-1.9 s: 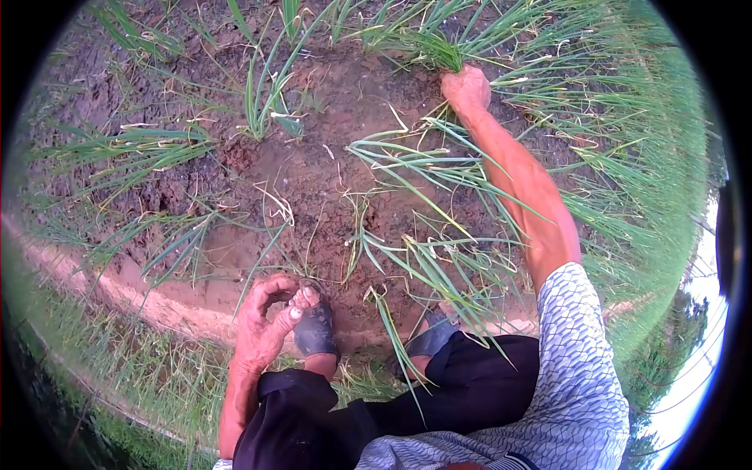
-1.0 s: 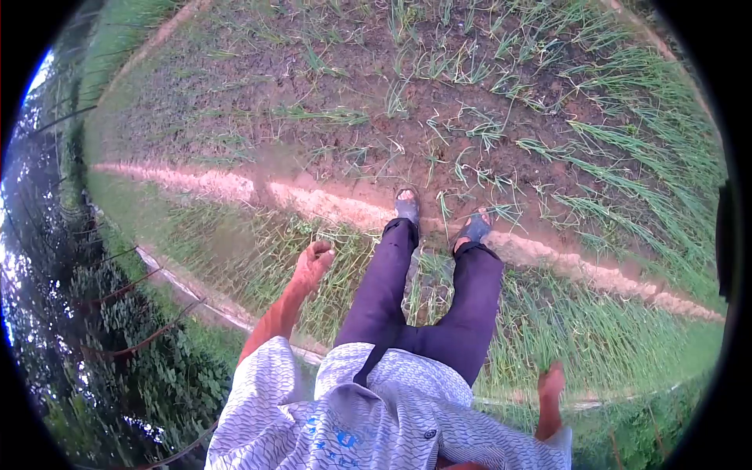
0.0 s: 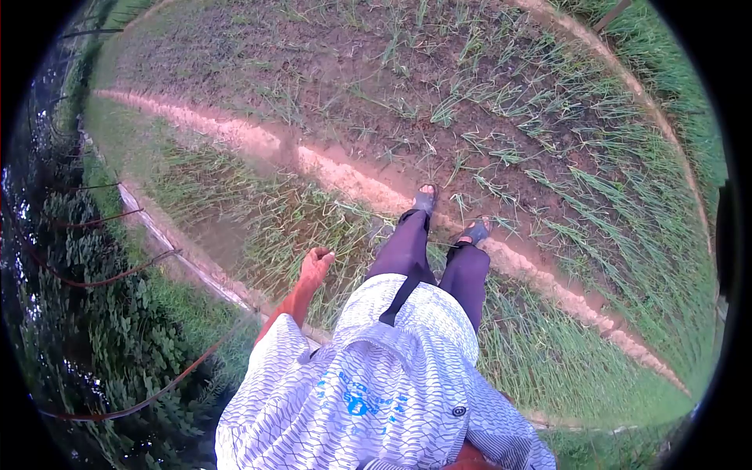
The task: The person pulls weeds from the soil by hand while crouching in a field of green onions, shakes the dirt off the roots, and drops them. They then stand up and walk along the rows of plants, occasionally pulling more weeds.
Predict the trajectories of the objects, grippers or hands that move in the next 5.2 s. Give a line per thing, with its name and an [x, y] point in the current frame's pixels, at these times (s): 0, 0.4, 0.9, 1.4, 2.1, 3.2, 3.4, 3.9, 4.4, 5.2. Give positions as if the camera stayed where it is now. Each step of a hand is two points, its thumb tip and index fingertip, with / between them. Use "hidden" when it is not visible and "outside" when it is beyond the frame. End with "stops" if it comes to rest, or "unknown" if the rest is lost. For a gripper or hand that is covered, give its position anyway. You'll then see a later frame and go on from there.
left hand: [333, 255]/[325, 251] [319, 270]/[314, 268] [326, 276]/[317, 270] [301, 197]/[298, 192] [306, 151]/[308, 147] [304, 148]/[307, 144] [305, 146]/[308, 143] [300, 141]/[304, 138] [302, 138]/[306, 136] [295, 134]/[299, 128]
right hand: [504, 381]/[498, 382] [514, 366]/[511, 371] [527, 332]/[527, 329] [484, 227]/[485, 223] [305, 111]/[307, 109] [319, 124]/[320, 124] [316, 125]/[318, 125] [301, 123]/[299, 124] [287, 131]/[288, 133] [336, 60]/[339, 59]

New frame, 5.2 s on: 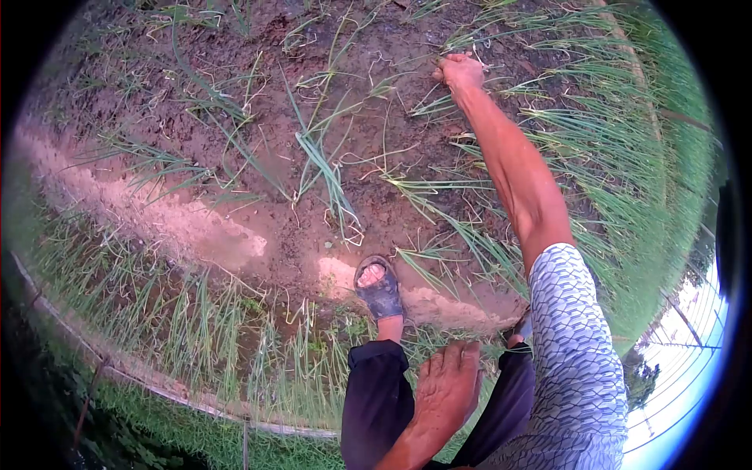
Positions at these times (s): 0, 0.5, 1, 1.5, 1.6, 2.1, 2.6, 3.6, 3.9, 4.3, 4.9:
small thin weed sprig: hidden [467, 58] [481, 60] [561, 168] [560, 184] [586, 261] [583, 403] [609, 447] [594, 444] [594, 441] hidden
left hand: [478, 373]/[473, 344] [471, 374]/[465, 343] [484, 374]/[479, 343] [509, 361]/[504, 334] [516, 361]/[511, 335] [537, 353]/[529, 330] [586, 411]/[575, 400] [620, 445]/[625, 436] [629, 429]/[628, 425] [646, 397]/[645, 393] [641, 388]/[641, 384]
right hand: [441, 60]/[444, 60] [457, 69]/[461, 63] [485, 66]/[484, 65] [564, 175]/[562, 172] [563, 193]/[560, 189] [591, 267]/[583, 267] [587, 407]/[581, 407] [606, 452]/[608, 447] [593, 446]/[593, 445] [593, 443]/[593, 441] [541, 469]/[541, 467]

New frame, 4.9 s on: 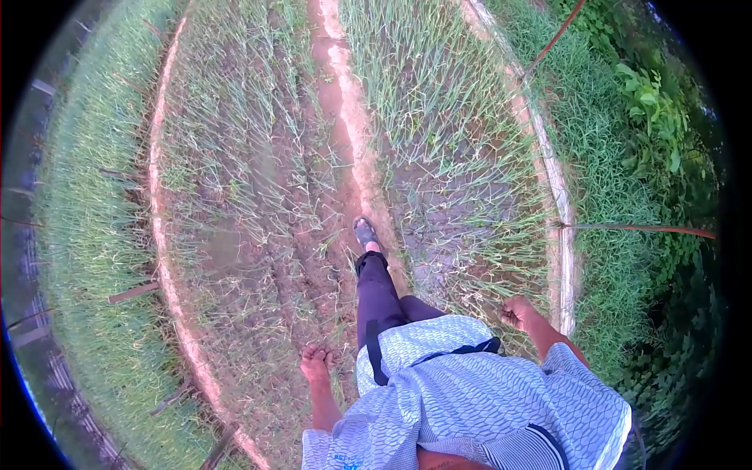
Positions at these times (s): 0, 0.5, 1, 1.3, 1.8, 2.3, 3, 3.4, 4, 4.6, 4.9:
left hand: [322, 352]/[318, 346] [299, 304]/[298, 298] [296, 283]/[292, 280] [307, 271]/[305, 272] [308, 226]/[299, 233] [322, 259]/[311, 274] [353, 228]/[348, 244] [430, 226]/[431, 235] [414, 223]/[417, 233] [409, 223]/[412, 234] [391, 224]/[394, 239]
right hand: [504, 308]/[502, 303] [545, 137]/[546, 129] [499, 110]/[500, 109] [419, 80]/[417, 79] [367, 70]/[368, 70] [295, 110]/[290, 113] [307, 89]/[304, 93] [307, 76]/[302, 78] [304, 81]/[300, 84] [301, 86]/[298, 89] [313, 78]/[308, 80]

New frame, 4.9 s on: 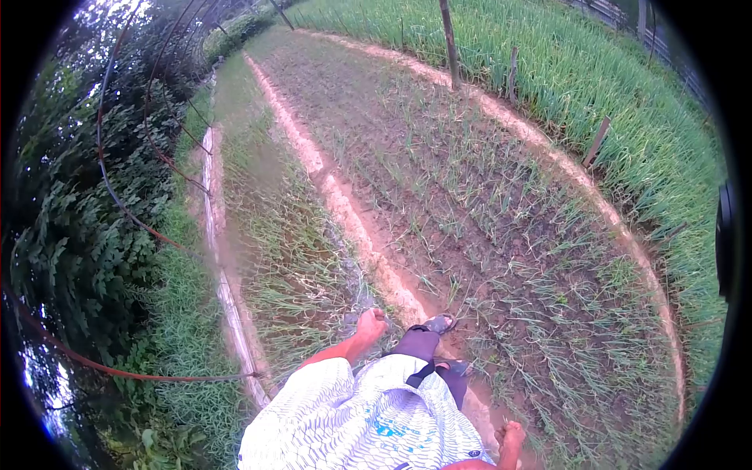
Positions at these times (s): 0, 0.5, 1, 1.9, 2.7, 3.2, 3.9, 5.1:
left hand: [387, 325]/[382, 315] [428, 325]/[430, 315] [469, 337]/[471, 331] [479, 381]/[485, 382] [474, 377]/[480, 380] [474, 374]/[480, 378] [474, 373]/[480, 377] [475, 369]/[481, 371]
right hand: [506, 426]/[511, 422] [485, 426]/[485, 424] [455, 381]/[454, 380] [459, 355]/[463, 353] [472, 362]/[475, 362] [470, 364]/[474, 362] [468, 359]/[471, 356] [464, 361]/[467, 360]

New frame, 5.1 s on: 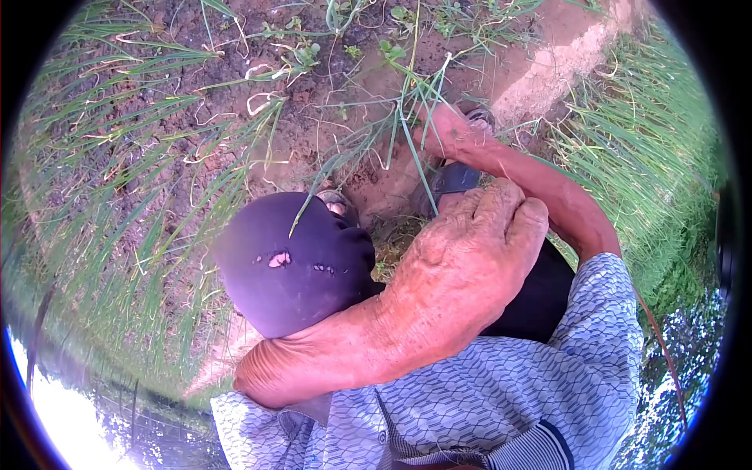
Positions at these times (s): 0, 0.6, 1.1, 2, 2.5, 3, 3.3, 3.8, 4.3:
bunch of grassy and leafy weeds: [472, 23] [472, 23] [487, 42] [508, 32] [498, 17] outside outside outside outside
left hand: [507, 252]/[524, 213] [507, 246]/[535, 210] [514, 228]/[542, 196] [520, 212]/[546, 181] [506, 202]/[529, 171] [503, 197]/[530, 164] [499, 195]/[526, 162] unknown
right hand: [421, 139]/[416, 126] [437, 119]/[436, 109] [480, 73]/[482, 59] [512, 50]/[510, 34] [499, 38]/[501, 42] [451, 18]/[459, 12] [448, 11]/[449, 12] [439, 11]/[438, 4] [413, 14]/[409, 5]

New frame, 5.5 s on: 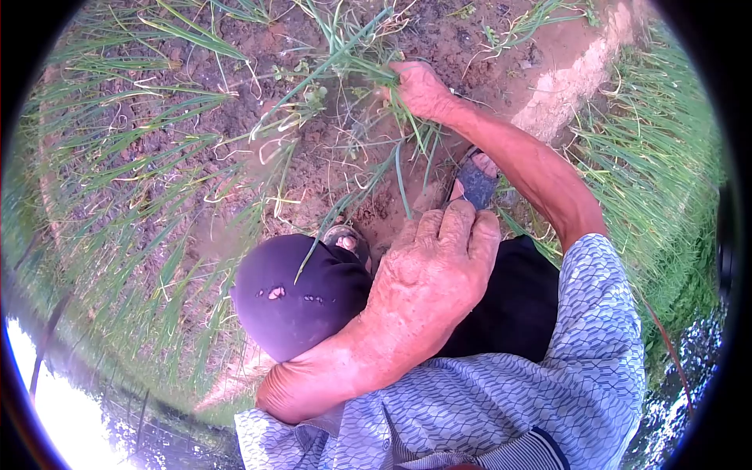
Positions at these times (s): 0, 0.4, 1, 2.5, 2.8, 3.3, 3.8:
bunch of grassy and leafy weeds: [376, 75] [336, 66] [347, 94] [286, 85] [304, 4] [417, 46] [468, 7]
left hand: [467, 252]/[479, 218] [472, 254]/[476, 221] [452, 270]/[468, 228] [437, 267]/[443, 231] [428, 274]/[444, 230] [436, 264]/[455, 221] [443, 263]/[466, 222]
right hand: [381, 91]/[383, 76] [363, 68]/[360, 53] [371, 106]/[366, 86] [319, 75]/[315, 73] [326, 38]/[335, 36] [456, 45]/[447, 31] [491, 21]/[493, 13]

